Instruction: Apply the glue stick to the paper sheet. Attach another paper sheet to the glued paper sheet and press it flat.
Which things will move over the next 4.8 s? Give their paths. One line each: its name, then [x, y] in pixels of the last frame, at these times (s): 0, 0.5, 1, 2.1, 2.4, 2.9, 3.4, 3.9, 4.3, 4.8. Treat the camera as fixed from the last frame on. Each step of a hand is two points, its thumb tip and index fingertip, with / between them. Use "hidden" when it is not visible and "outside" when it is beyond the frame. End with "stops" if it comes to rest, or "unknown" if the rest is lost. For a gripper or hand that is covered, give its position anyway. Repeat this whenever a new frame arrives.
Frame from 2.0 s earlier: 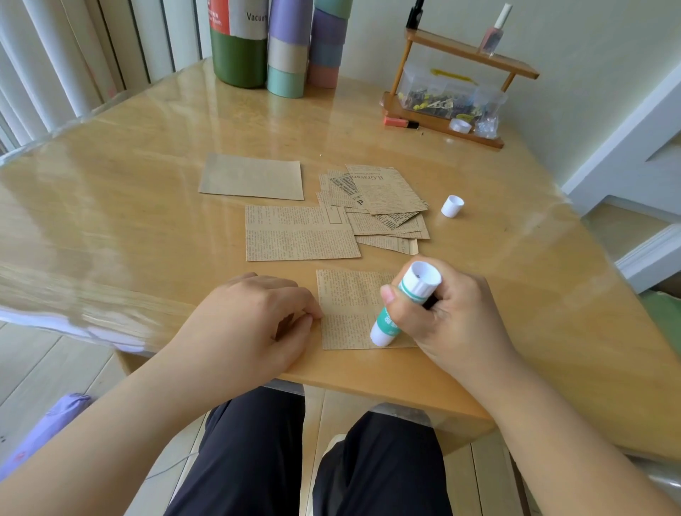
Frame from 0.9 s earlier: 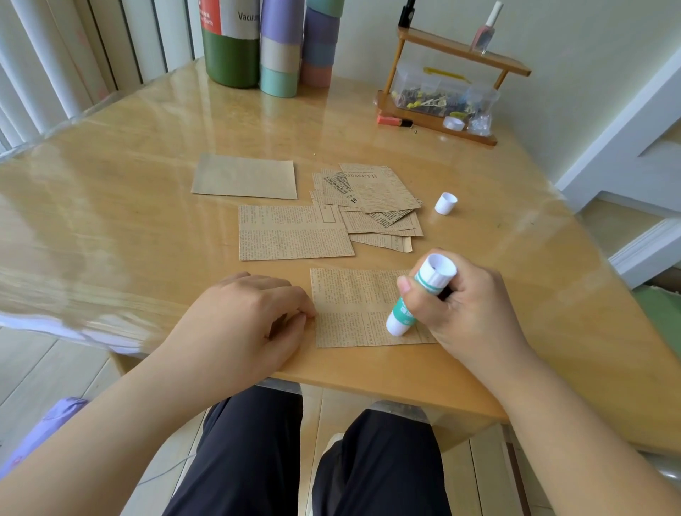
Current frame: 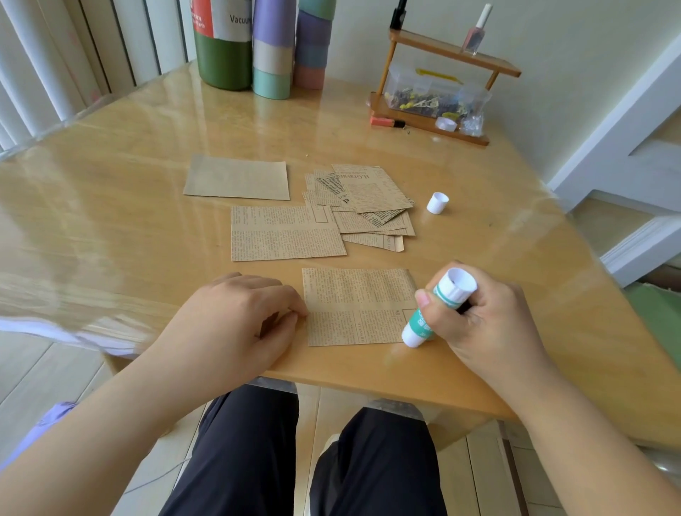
green and white glue stick: [437, 309] [425, 269] [455, 305] [510, 239] [492, 250] [495, 252] [498, 244] stops
brown fine-print paper sheet with a small printed box: [286, 233] [286, 233] [286, 233] [286, 233] [289, 233] [289, 232] [301, 202] [360, 282] [379, 273] [366, 289]
left hand: [291, 315]/[300, 327] [291, 315]/[299, 327] [292, 316]/[298, 327] [273, 239]/[271, 218] [279, 236]/[256, 197] [278, 243]/[265, 206] [281, 219]/[285, 186] [333, 262]/[361, 221] [291, 322]/[297, 328] [285, 343]/[288, 355]
right hand: [418, 293]/[437, 310] [409, 253]/[436, 273] [440, 288]/[457, 305] [500, 257]/[496, 223] [471, 262]/[485, 236] [467, 265]/[476, 241] [507, 284]/[555, 235] [399, 272]/[381, 254] [412, 268]/[395, 263] [396, 286]/[382, 277]

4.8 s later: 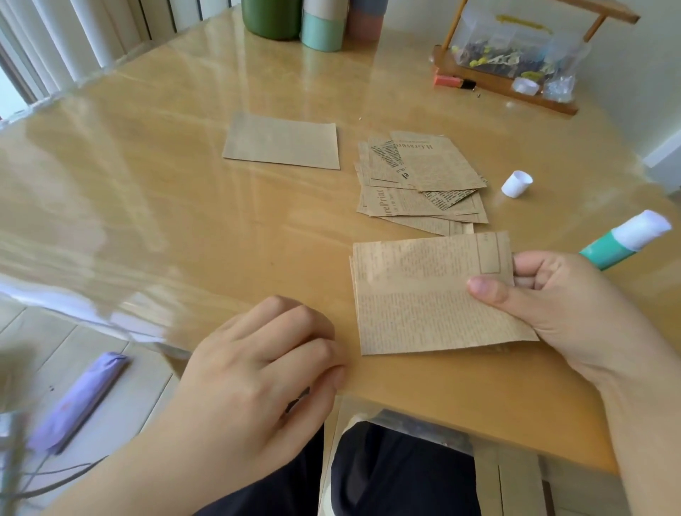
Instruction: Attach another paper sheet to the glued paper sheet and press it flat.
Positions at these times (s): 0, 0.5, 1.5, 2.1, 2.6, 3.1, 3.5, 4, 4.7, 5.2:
brown fine-print paper sheet with a small printed box: [436, 294] [435, 297] [440, 300] [444, 308] [447, 313] [453, 317] [461, 325] stops
left hand: [332, 351]/[334, 362] [334, 354]/[334, 358] [335, 360]/[363, 341] [338, 358]/[370, 334] [339, 360]/[364, 338] [339, 355]/[369, 337] [337, 358]/[371, 338] [362, 342]/[363, 353] [368, 340]/[370, 351] [394, 328]/[393, 335]
right hand: [488, 300]/[452, 276] [486, 300]/[452, 276] [468, 292]/[460, 286] [476, 289]/[492, 304] [475, 292]/[496, 306] [487, 292]/[479, 284] [470, 368]/[402, 344] [523, 347]/[460, 323] [528, 338]/[478, 321] [478, 337]/[427, 307]

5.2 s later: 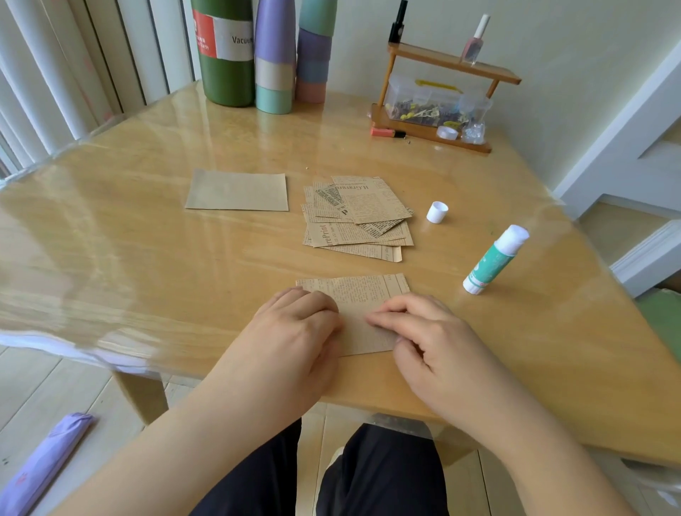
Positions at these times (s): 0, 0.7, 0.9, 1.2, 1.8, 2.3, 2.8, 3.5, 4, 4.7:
left hand: [330, 333]/[334, 341] [332, 328]/[338, 325] [317, 325]/[314, 324] [316, 320]/[318, 319] [334, 329]/[310, 310] [330, 337]/[339, 269] [340, 310]/[354, 254] [325, 336]/[293, 312] [347, 333]/[350, 257] [330, 329]/[304, 298]
right hand: [401, 334]/[362, 316] [383, 318]/[341, 301] [423, 311]/[384, 299] [414, 301]/[378, 284] [424, 295]/[388, 281] [417, 315]/[396, 278] [358, 307]/[348, 259] [384, 316]/[393, 260] [361, 321]/[349, 265] [386, 319]/[389, 260]

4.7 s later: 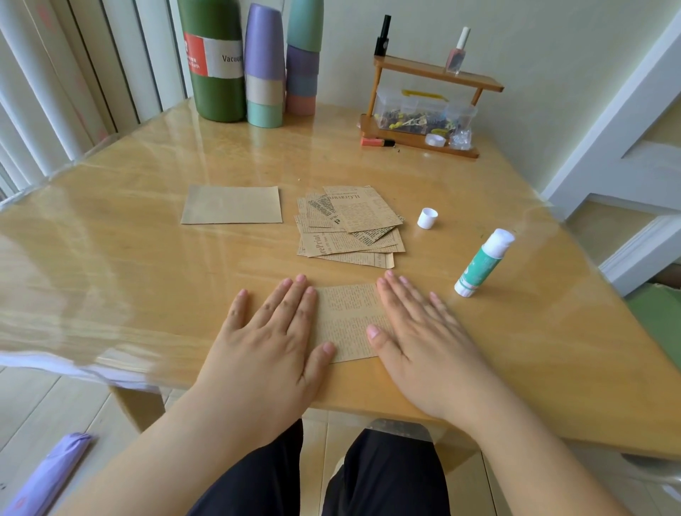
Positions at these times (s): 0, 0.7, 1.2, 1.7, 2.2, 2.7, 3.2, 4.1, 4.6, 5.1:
left hand: [325, 337]/[300, 308] [350, 332]/[347, 261] [346, 334]/[324, 265] [335, 395]/[326, 344] [351, 369]/[342, 276] [351, 360]/[340, 259] [285, 315]/[305, 321] [339, 314]/[344, 284] [328, 330]/[322, 260] [336, 313]/[335, 253]
right hand: [380, 325]/[381, 267] [358, 326]/[346, 268] [364, 322]/[371, 270] [436, 315]/[437, 265] [412, 280]/[405, 244] [382, 303]/[381, 264] [448, 334]/[394, 326] [382, 301]/[365, 278] [368, 314]/[370, 265] [367, 301]/[366, 252]

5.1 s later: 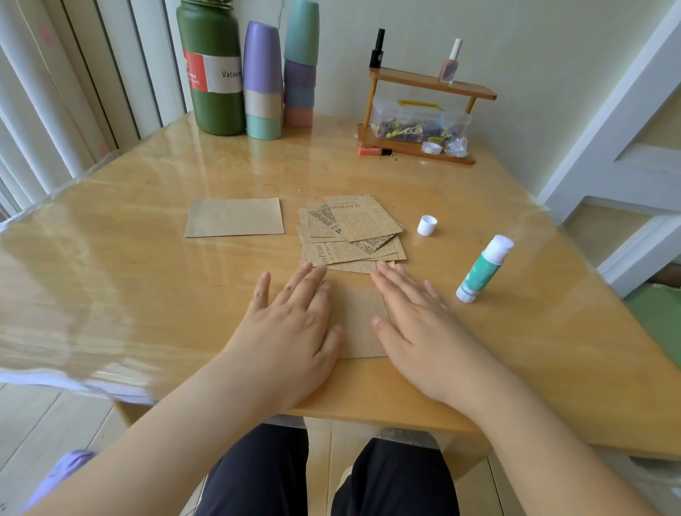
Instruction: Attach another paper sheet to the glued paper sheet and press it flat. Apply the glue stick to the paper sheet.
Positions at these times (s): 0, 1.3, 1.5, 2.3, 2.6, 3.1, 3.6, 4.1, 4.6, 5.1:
brown fine-print paper sheet: [359, 320] [359, 320] [359, 320] [359, 366] [356, 400] hidden hidden hidden hidden hidden
brown printed paper sheet with a reddish headline: [362, 218] [362, 218] [362, 218] [362, 218] [362, 218] [362, 218] [352, 214] [338, 248] [367, 307] [370, 323]
left hand: [342, 322]/[338, 262] [344, 334]/[347, 269] [338, 338]/[335, 270] [347, 416]/[333, 354] [319, 411]/[332, 391] [229, 234]/[236, 211] [213, 219]/[231, 185] [299, 239]/[319, 220] [348, 335]/[360, 312] [348, 342]/[364, 323]
right hand: [371, 308]/[368, 261] [352, 321]/[348, 275] [375, 318]/[374, 273] [412, 327]/[401, 284] [404, 324]/[387, 285] [362, 250]/[356, 231] [333, 228]/[362, 202] [369, 263]/[356, 262] [429, 340]/[406, 335] [449, 275]/[458, 261]

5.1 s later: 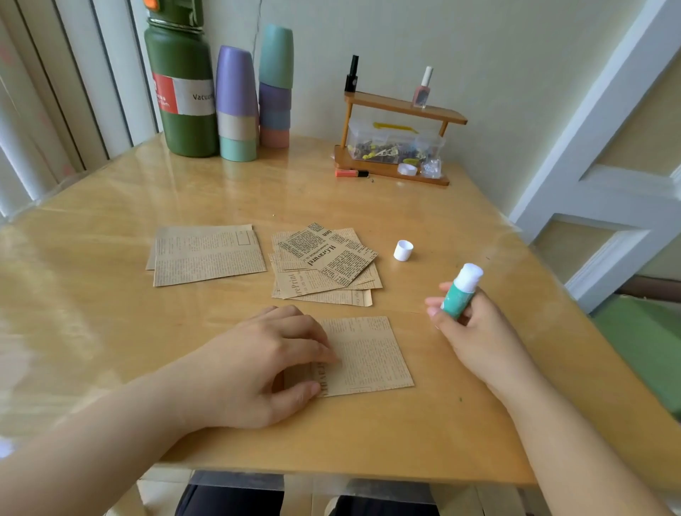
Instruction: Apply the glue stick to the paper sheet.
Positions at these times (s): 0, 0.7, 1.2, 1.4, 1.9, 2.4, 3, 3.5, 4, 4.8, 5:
green and white glue stick: [459, 295] [420, 297] [393, 310] [390, 296] [403, 319] [388, 301] [396, 325] [374, 300] [385, 322] [359, 300] [368, 317]
left hand: [320, 386]/[338, 361] [323, 391]/[345, 361] [323, 391]/[348, 353] [324, 390]/[349, 354] [324, 394]/[344, 352] [323, 395]/[343, 354] [315, 380]/[327, 353] stops
right hand: [425, 305]/[434, 289] [405, 293]/[410, 302] [371, 303]/[410, 312] [372, 289]/[399, 303] [382, 312]/[406, 326] [367, 293]/[392, 305] [375, 318]/[398, 332] [353, 293]/[380, 307] [367, 313]/[392, 326] [342, 292]/[364, 308] [345, 308]/[375, 320]

